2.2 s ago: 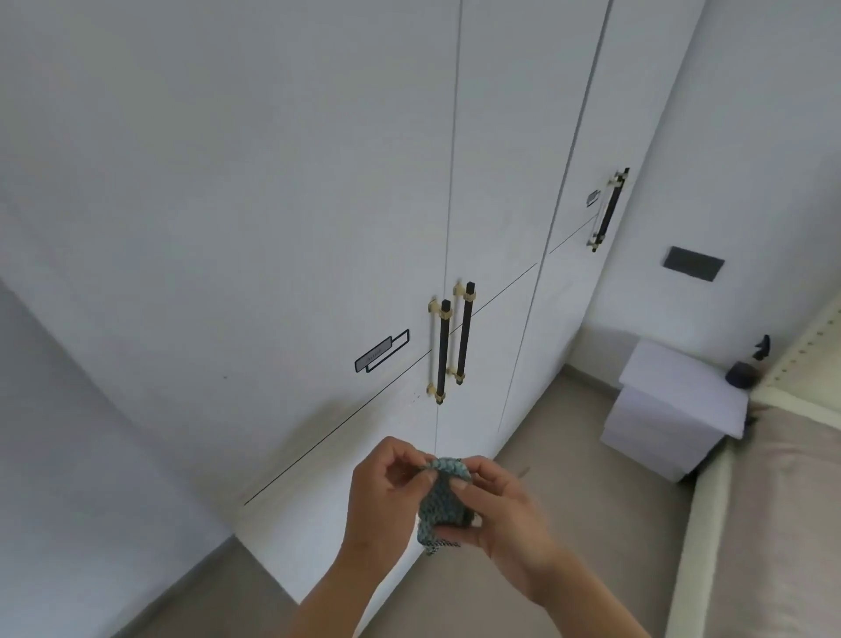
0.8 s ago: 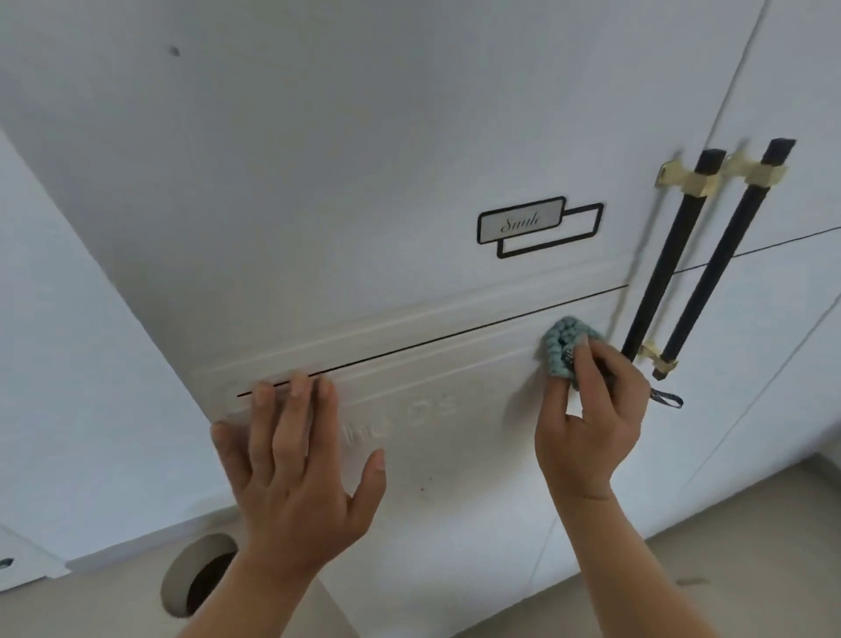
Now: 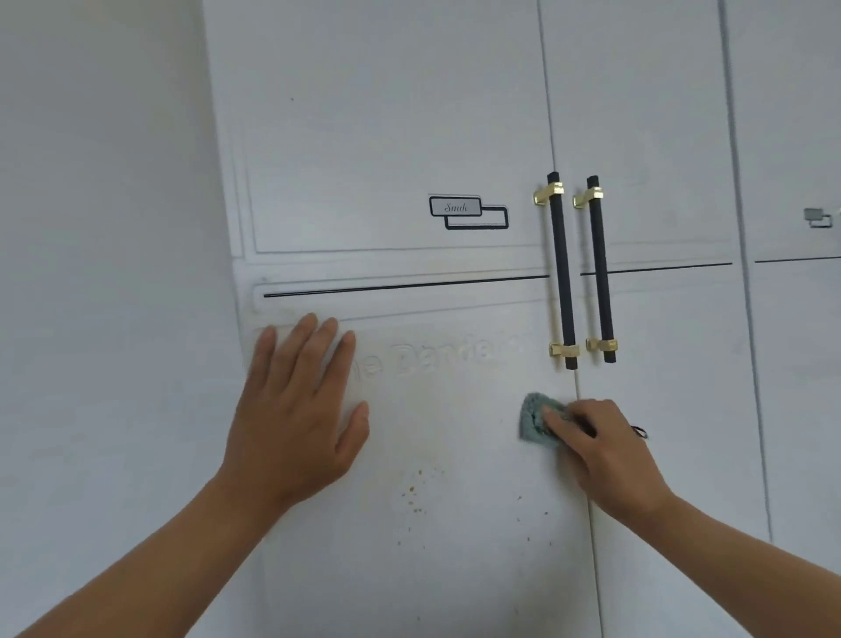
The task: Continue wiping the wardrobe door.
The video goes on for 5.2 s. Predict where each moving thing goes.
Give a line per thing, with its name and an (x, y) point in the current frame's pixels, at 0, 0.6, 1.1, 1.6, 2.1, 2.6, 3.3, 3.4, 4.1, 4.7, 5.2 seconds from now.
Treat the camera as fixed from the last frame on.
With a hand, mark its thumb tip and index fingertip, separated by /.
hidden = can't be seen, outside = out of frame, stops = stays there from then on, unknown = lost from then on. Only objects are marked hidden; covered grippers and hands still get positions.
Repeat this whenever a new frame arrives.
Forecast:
teal cleaning cloth: (545, 420) (451, 338) (418, 339) (397, 355) (435, 410) (528, 393) (562, 440) (557, 414) (524, 422) (493, 427) (464, 420)
left hand: (356, 396)/(336, 335) (359, 433)/(367, 376) (350, 412)/(341, 355) (366, 414)/(327, 348) (365, 418)/(331, 353) stops
right hand: (569, 454)/(544, 413) (469, 350)/(449, 325) (437, 347)/(418, 327) (410, 372)/(392, 348) (456, 422)/(427, 404) (548, 414)/(527, 381) (568, 467)/(557, 433) (576, 442)/(566, 402) (542, 445)/(526, 408) (516, 451)/(491, 416) (488, 432)/(465, 400)

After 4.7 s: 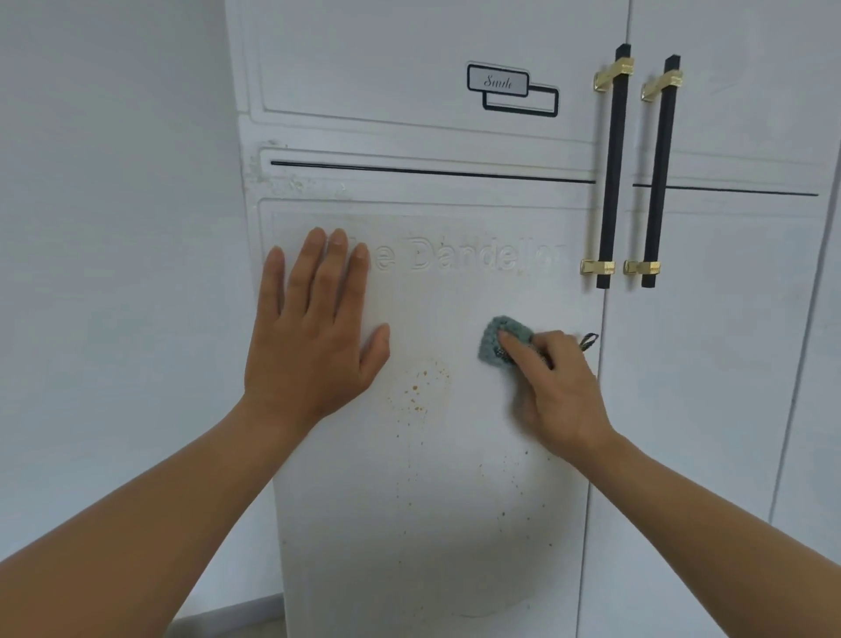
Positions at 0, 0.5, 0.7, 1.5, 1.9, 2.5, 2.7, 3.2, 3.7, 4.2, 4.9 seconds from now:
teal cleaning cloth: (507, 342) (478, 330) (478, 274) (430, 355) (433, 328) (425, 425) (472, 354) (544, 363) (545, 413) (549, 406) (488, 448)
left hand: (373, 311)/(343, 241) (375, 310)/(345, 240) (362, 341)/(334, 277) (363, 380)/(340, 320) stops
right hand: (528, 368)/(508, 330) (501, 344)/(481, 310) (497, 309)/(480, 264) (453, 364)/(421, 343) (451, 352)/(427, 321) (452, 419)/(416, 414) (473, 372)/(473, 347) (554, 381)/(540, 352) (556, 435)/(546, 401) (561, 429)/(555, 392) (502, 464)/(490, 432)

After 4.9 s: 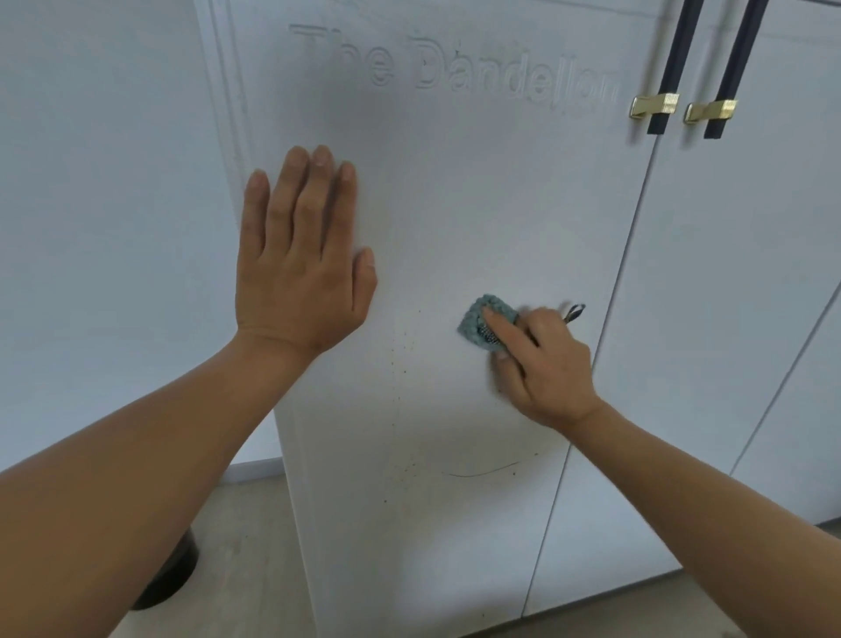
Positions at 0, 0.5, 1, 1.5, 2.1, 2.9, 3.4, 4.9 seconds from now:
teal cleaning cloth: (490, 324) (489, 295) (439, 264) (413, 352) (422, 337) (409, 388) (525, 313) (526, 440)
left hand: (352, 236)/(326, 159) (351, 237)/(325, 163) (351, 238)/(325, 164) (349, 238)/(323, 164) (358, 345)/(332, 295) (361, 349)/(334, 305) (362, 375)/(347, 341) (360, 380)/(356, 342)
right hand: (503, 340)/(493, 308) (498, 311)/(494, 278) (450, 281)/(444, 246) (432, 346)/(403, 330) (440, 344)/(415, 322) (425, 382)/(400, 369) (536, 338)/(530, 306) (550, 439)/(518, 423)

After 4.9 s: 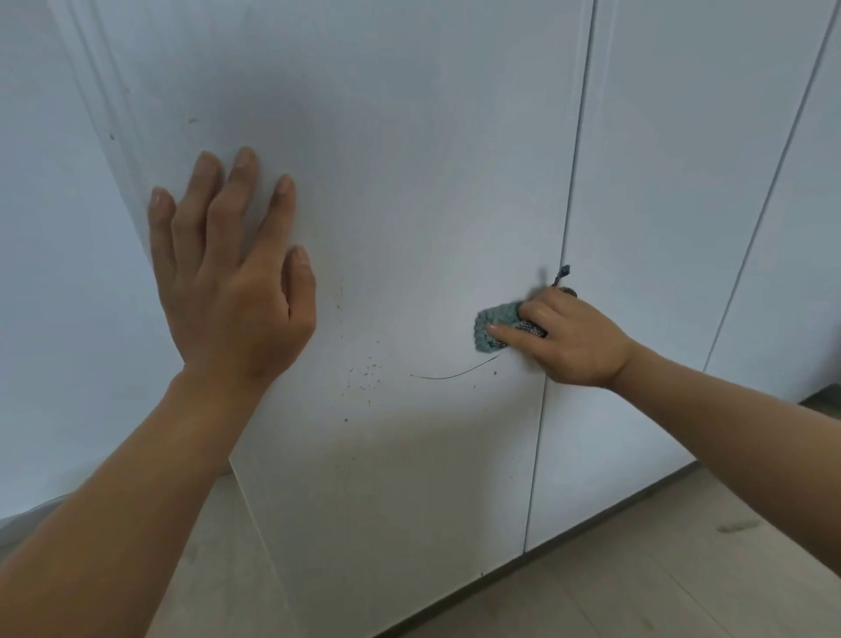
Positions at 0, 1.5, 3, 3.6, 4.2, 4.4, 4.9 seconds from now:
teal cleaning cloth: (505, 326) (399, 368) (367, 435) (405, 365) (489, 399) (507, 361) (546, 410)
left hand: (282, 237)/(267, 178) (286, 290)/(285, 224) (303, 354)/(307, 294) stops
right hand: (531, 320)/(493, 308) (427, 369)/(391, 346) (395, 419)/(359, 416) (426, 365)/(394, 352) (491, 410)/(478, 387) (521, 367)/(504, 345) (536, 430)/(557, 400)

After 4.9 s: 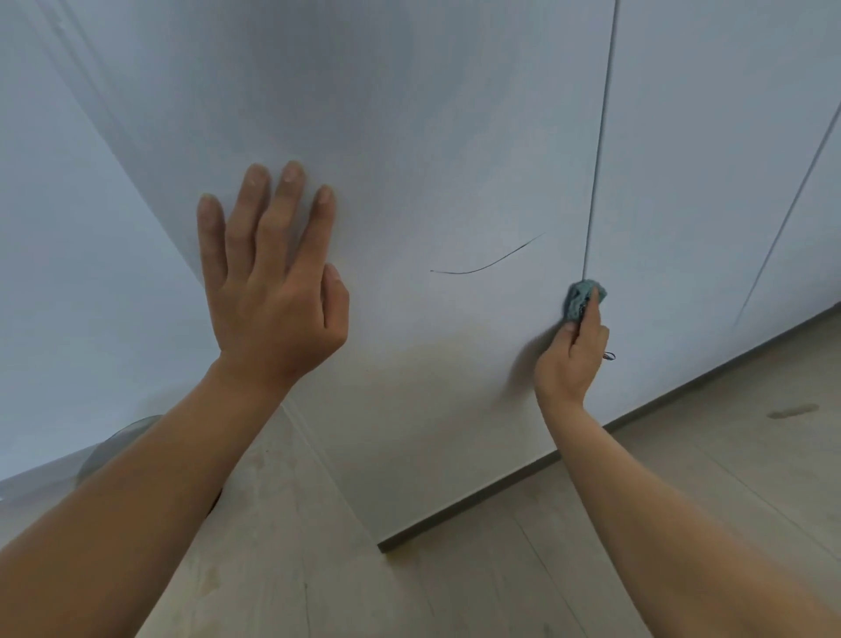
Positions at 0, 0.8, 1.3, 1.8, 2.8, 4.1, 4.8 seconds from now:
teal cleaning cloth: (585, 301) (445, 329) (429, 353) (442, 358) (530, 360) (416, 423) (518, 403)
left hand: (312, 254)/(308, 183) (311, 255)/(309, 183) (309, 256)/(306, 183) (309, 256)/(309, 187) (312, 257)/(311, 189) (308, 257)/(312, 191) (338, 350)/(331, 295)
right hand: (574, 323)/(597, 289) (459, 345)/(450, 310) (445, 363)/(425, 335) (459, 373)/(449, 341) (525, 383)/(543, 349) (445, 432)/(417, 415) (536, 424)/(542, 393)

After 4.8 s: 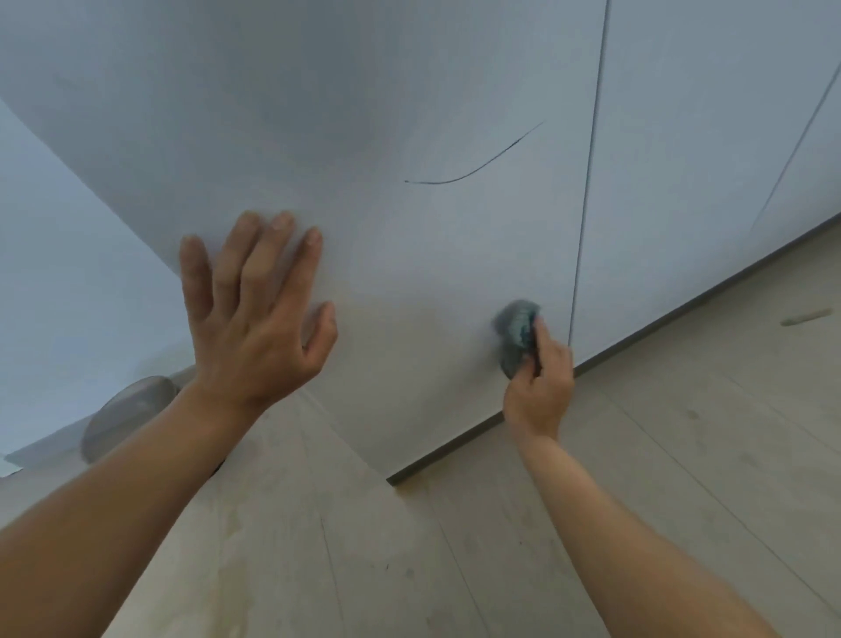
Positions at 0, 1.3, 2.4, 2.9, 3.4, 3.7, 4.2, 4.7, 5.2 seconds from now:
teal cleaning cloth: (518, 333) (456, 350) (554, 343) (498, 357) (418, 394) (422, 400) (568, 353) (515, 376) (452, 412)
left hand: (311, 287)/(291, 222) (311, 283)/(309, 220) (312, 283)/(310, 220) (309, 284)/(312, 221) (310, 284)/(311, 221) (308, 283)/(312, 219) (320, 309)/(321, 248) (323, 305)/(330, 249) (320, 307)/(329, 249)
right hand: (537, 353)/(544, 320) (452, 372)/(451, 347) (553, 368)/(550, 343) (500, 389)/(493, 356) (434, 409)/(417, 397) (433, 424)/(416, 404) (569, 377)/(566, 355) (522, 394)/(518, 371) (461, 431)/(448, 412)

